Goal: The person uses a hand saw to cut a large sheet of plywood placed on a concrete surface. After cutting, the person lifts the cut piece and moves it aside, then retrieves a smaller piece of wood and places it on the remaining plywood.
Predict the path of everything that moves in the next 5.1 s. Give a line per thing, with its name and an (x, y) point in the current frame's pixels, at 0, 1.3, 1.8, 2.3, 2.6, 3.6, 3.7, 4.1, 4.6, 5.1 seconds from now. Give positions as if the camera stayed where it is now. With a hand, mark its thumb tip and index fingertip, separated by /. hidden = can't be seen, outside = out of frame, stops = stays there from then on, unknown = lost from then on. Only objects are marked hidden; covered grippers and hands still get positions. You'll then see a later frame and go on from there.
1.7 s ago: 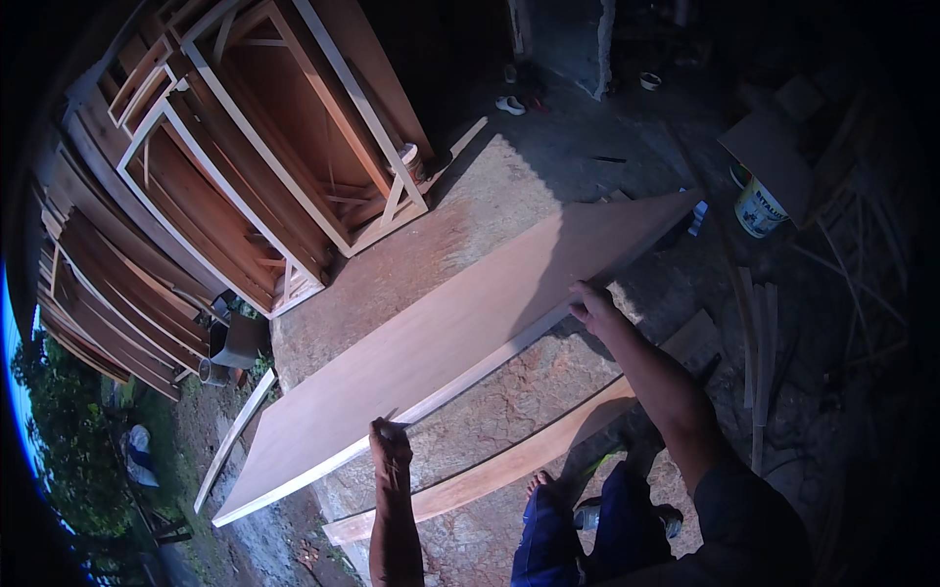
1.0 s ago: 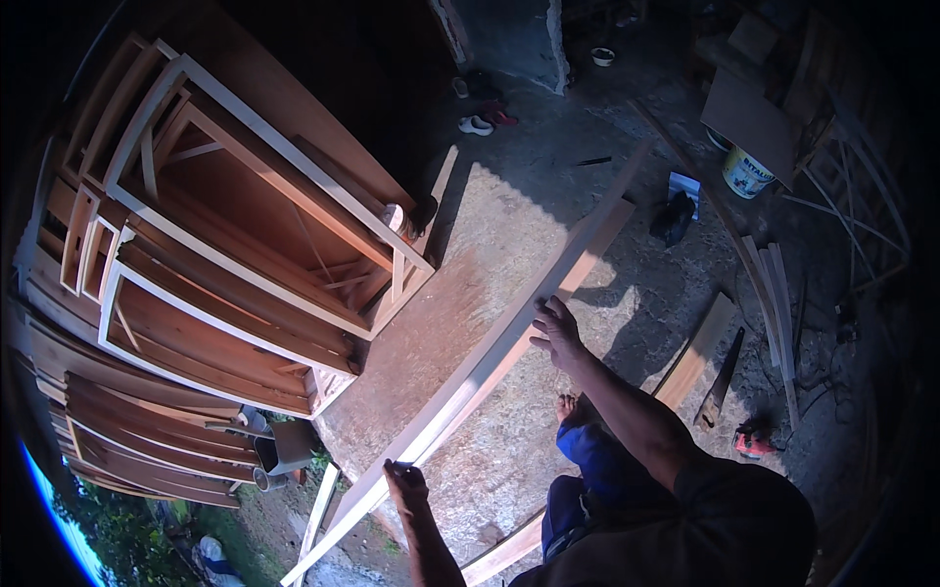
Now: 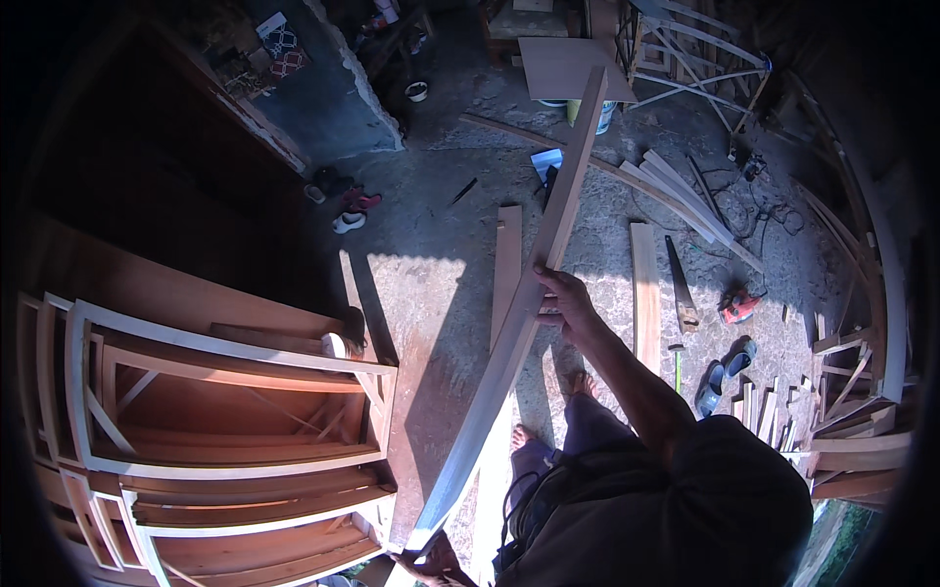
large plywood panel with wooden edging: (514, 335) (706, 363) (642, 421) (535, 461) (498, 467) (524, 355) (526, 345) (521, 342) (525, 330) (527, 284)
left hand: (393, 545)/(403, 525) (563, 287)/(578, 304) (552, 225)/(560, 254) (565, 275)/(563, 286) (548, 330)/(545, 334) (515, 394)/(512, 398) (506, 372)/(503, 377) (476, 203)/(476, 205) (491, 177)/(492, 178) (532, 145)/(561, 126)
right hand: (550, 269)/(546, 277) (815, 435)/(798, 432) (686, 554)/(681, 537) outside/(524, 580) outside/(475, 584) (505, 465)/(510, 461) (507, 469)/(512, 468) (490, 471)/(495, 473) (496, 469)/(499, 471) (496, 478)/(497, 483)

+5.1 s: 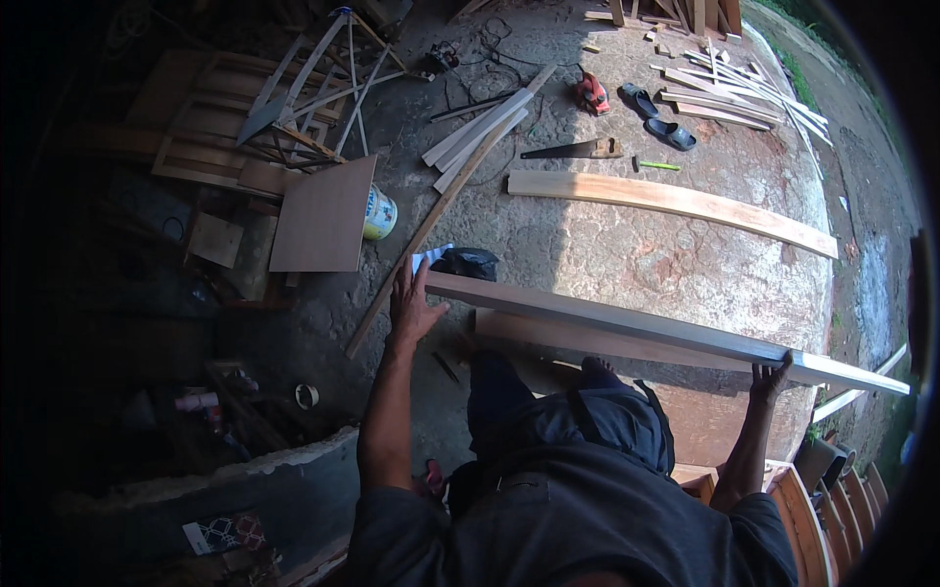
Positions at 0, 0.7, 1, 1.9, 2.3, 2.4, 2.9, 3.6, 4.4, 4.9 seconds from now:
large plywood panel with wooden edging: (632, 326) (620, 333) (623, 336) (661, 344) (676, 323) (671, 329) (658, 353) (745, 315) (737, 280) (681, 312)
left hand: (445, 305)/(425, 263) (464, 313)/(464, 292) (461, 311)/(459, 288) (489, 323)/(486, 301) (468, 313)/(494, 285) (451, 307)/(481, 280) (425, 222)/(443, 205) (678, 232)/(676, 237) (638, 211)/(623, 219) (625, 199)/(608, 210)
right hand: (791, 351)/(784, 352) (658, 314)/(672, 338) (652, 314)/(669, 334) (676, 322)/(691, 348) (582, 293)/(615, 333) (584, 301)/(617, 334) (578, 331)/(609, 361) (546, 266)/(583, 311) (535, 196)/(568, 224) (482, 301)/(462, 332)

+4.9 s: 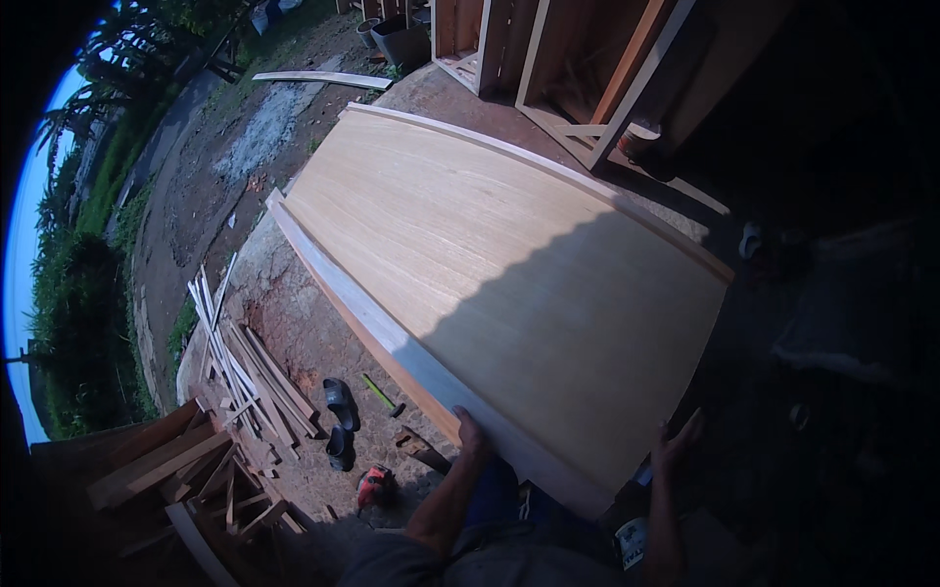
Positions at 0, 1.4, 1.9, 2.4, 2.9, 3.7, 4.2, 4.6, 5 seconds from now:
large plywood panel with wooden edging: (485, 271) (459, 353) (450, 368) (441, 351) stops
left hand: (455, 406)/(474, 407) (547, 529)/(553, 523) (568, 552)/(574, 545) (564, 551)/(572, 542) (551, 567)/(557, 560) (527, 569)/(532, 563) (512, 570)/(516, 564) (497, 573)/(502, 567) (467, 583)/(472, 578)
right hand: (659, 421)/(695, 406) (609, 432)/(599, 436) (559, 431)/(553, 433) (572, 431)/(580, 428) (579, 445)/(581, 434) (659, 422)/(656, 416) (641, 434)/(640, 428) (606, 453)/(606, 443) (608, 489)/(608, 480)

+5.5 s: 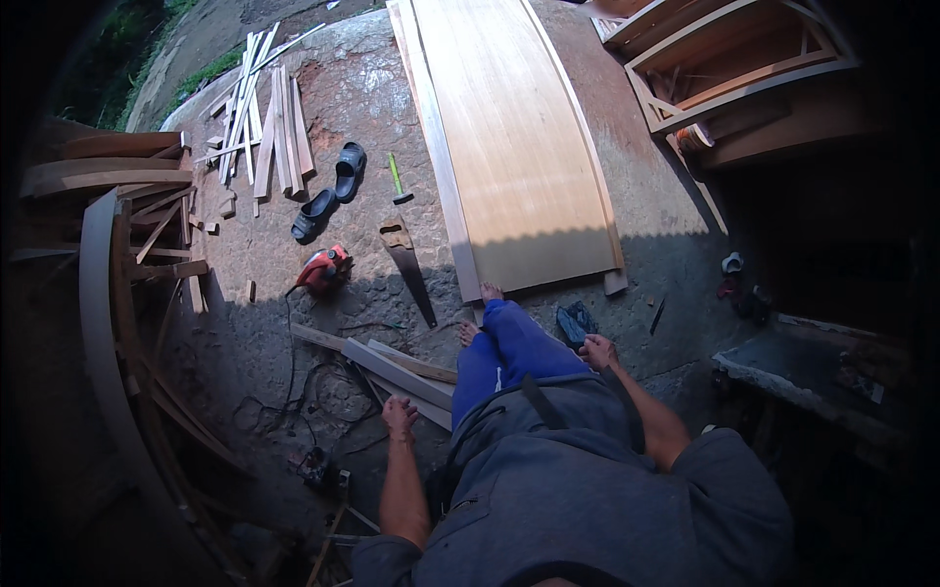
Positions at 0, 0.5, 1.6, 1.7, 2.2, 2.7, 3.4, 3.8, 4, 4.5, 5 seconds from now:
left hand: (393, 394)/(396, 393) (391, 412)/(396, 410) (432, 424)/(438, 420) (432, 417)/(439, 411) (459, 305)/(470, 301) (409, 157)/(408, 178) (542, 181)/(537, 179) (552, 208)/(544, 205) (584, 234)/(575, 228) (696, 327)/(692, 322) (718, 360)/(722, 353)
right hand: (586, 339)/(583, 336) (567, 313)/(564, 308) (465, 222)/(467, 219) (437, 203)/(441, 201) (343, 162)/(349, 160) (326, 170)/(328, 170) (353, 301)/(350, 301) (419, 367)/(416, 362) (494, 415)/(491, 410) (629, 427)/(625, 425) (599, 368)/(594, 367)

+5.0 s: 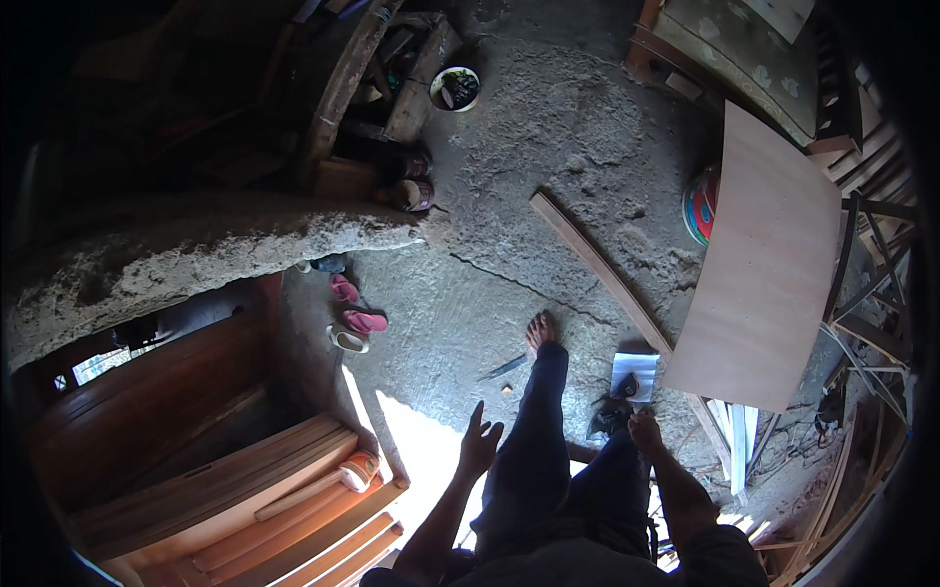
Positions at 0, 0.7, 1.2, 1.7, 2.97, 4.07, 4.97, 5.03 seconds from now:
white paper sheet: (634, 376) (635, 376) (638, 374) (572, 249) (408, 153) hidden (413, 90) (413, 90)
left hand: (499, 426)/(475, 402) (219, 230)/(176, 239) (225, 290)/(192, 309) (551, 280)/(512, 222) (415, 131)/(404, 146) (350, 38)/(353, 45) (317, 20)/(309, 25) (328, 21)/(319, 25)
right hand: (629, 421)/(630, 417) (620, 389)/(628, 380) (628, 382)/(644, 370) (571, 276)/(568, 278) (402, 151)/(419, 135) (500, 116)/(504, 118) (519, 147)/(524, 152) (524, 152)/(530, 157)

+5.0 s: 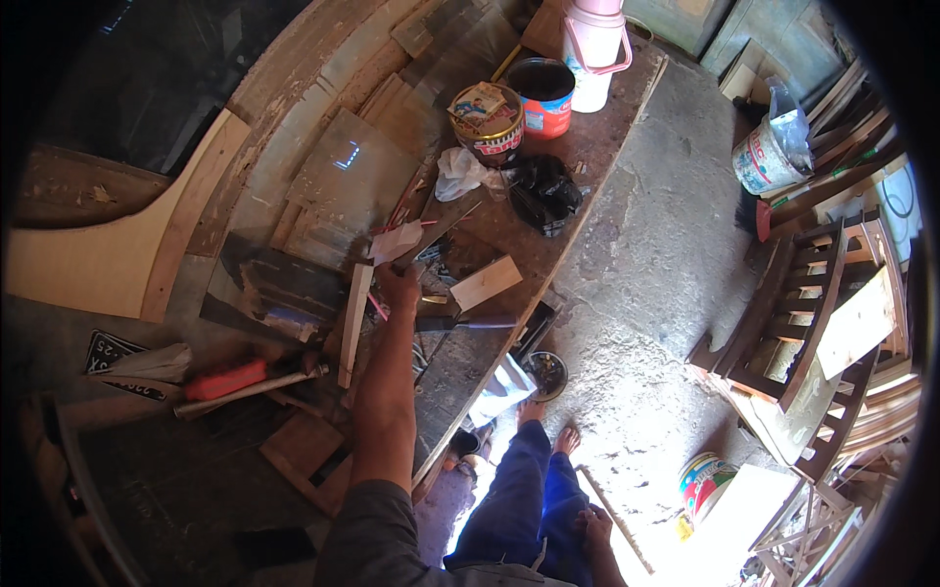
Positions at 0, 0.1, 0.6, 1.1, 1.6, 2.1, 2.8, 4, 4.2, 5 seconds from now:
try square with red handle: (433, 235) (446, 234) (407, 233) (519, 373) (610, 487) (660, 548) outside outside outside outside
left hand: (409, 264)/(394, 260) (421, 266)/(406, 261) (377, 247)/(370, 232) (414, 222)/(381, 193) (592, 498)/(591, 478) (640, 547)/(639, 542) outside outside outside outside
right hand: (587, 509)/(587, 503) (589, 513)/(590, 507) (584, 508)/(586, 499) (572, 524)/(572, 515) (555, 562)/(561, 550) outside outside outside outside outside

